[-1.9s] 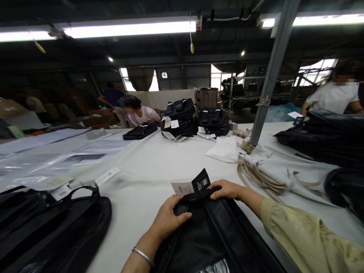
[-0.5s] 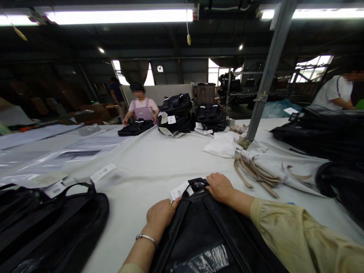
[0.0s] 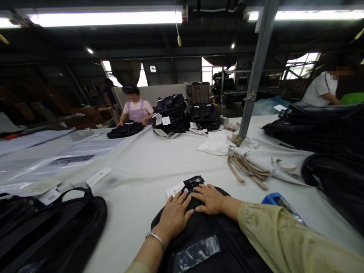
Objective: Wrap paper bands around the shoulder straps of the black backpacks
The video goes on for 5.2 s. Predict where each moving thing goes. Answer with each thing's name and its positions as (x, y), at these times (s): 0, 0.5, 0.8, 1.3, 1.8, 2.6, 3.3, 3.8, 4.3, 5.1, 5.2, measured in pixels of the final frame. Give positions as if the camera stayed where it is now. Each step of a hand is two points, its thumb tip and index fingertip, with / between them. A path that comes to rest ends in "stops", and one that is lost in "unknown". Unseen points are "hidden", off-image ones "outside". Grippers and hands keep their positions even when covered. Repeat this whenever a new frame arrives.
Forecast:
black backpack: (202, 243) outside outside outside outside outside outside outside outside outside outside
left hand: (193, 213)/(194, 198) (194, 207)/(194, 196) (218, 225)/(210, 218) outside (290, 231)/(304, 229) (273, 221)/(278, 216) (243, 191)/(256, 184) (252, 194)/(272, 199) (249, 186)/(253, 180) (217, 173)/(226, 172) (227, 170)/(234, 172)
right hand: (197, 212)/(192, 195) outside outside outside outside outside (296, 270)/(287, 267) (278, 228)/(273, 220) (278, 264)/(277, 250) outside outside

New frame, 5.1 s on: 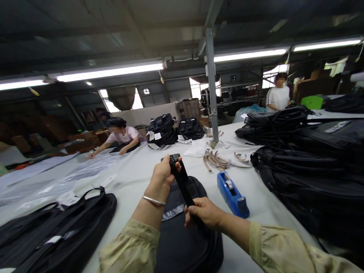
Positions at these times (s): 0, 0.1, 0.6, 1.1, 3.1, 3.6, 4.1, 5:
black backpack: (185, 227) (183, 234) (171, 235) (170, 236) hidden hidden hidden (168, 231)
white and brown paper band: hidden hidden hidden hidden hidden (205, 170) (222, 224) (221, 231)
left hand: (169, 156)/(174, 156) (172, 153)/(177, 155) (181, 234)/(182, 228) (196, 254)/(195, 256) unknown
right hand: (188, 210)/(186, 214) (186, 217)/(182, 221) (185, 223)/(187, 226) (185, 219)/(185, 222) unknown

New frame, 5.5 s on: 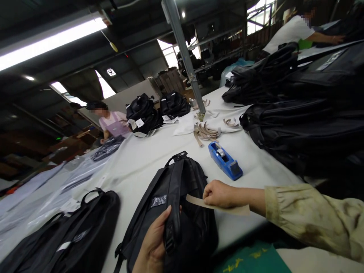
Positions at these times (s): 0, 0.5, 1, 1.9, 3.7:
black backpack: (169, 212) (169, 210) (167, 215) (165, 220) (163, 221)
white and brown paper band: (216, 207) (211, 208) (207, 210) (165, 211) (177, 207)
left hand: (174, 210)/(180, 209) (180, 212)/(184, 212) stops

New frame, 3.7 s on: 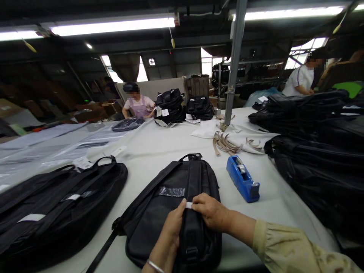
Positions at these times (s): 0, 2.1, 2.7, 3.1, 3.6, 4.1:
white and brown paper band: (189, 205) hidden (192, 204) (189, 205) (192, 199) (199, 197)
piece of clear tape: hidden (255, 187) (201, 204) (199, 205) (198, 202) (193, 202)
right hand: (199, 214)/(190, 212) (259, 193)/(259, 196) (204, 204)/(204, 208) (202, 207)/(206, 207) (202, 207)/(201, 207) (195, 206)/(199, 209)

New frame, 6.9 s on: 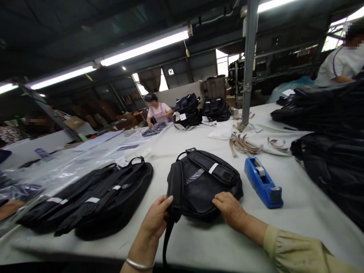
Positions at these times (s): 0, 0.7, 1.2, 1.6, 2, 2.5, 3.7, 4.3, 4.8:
black backpack: (204, 186) (205, 190) (201, 191) (198, 194) (200, 194) (198, 197) (195, 199) (197, 198) (202, 192)
left hand: (174, 197)/(172, 199) (185, 179)/(193, 177) (183, 182)/(189, 176) (176, 177)/(184, 173) (169, 169)/(176, 165) (162, 159)/(170, 155) (167, 157)/(171, 153) (169, 153)/(173, 150) (157, 159)/(166, 158)
right hand: (219, 208)/(212, 206) (195, 198)/(197, 203) (187, 191)/(190, 194) (183, 189)/(184, 192) (181, 188)/(181, 188) (178, 184)/(178, 186) (179, 188)/(179, 181) (174, 184)/(170, 179) (184, 200)/(185, 204)

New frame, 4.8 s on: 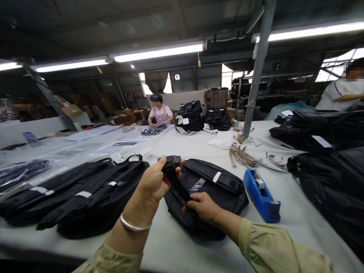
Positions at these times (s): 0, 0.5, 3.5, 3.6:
black backpack: (206, 197) (205, 197) (217, 208) (216, 215)
left hand: (166, 159)/(175, 159) (181, 240)/(182, 235) (197, 206)/(195, 206) (198, 210)/(197, 210)
right hand: (186, 204)/(186, 208) (186, 205)/(181, 194) (241, 201)/(241, 205) (240, 212)/(242, 215)

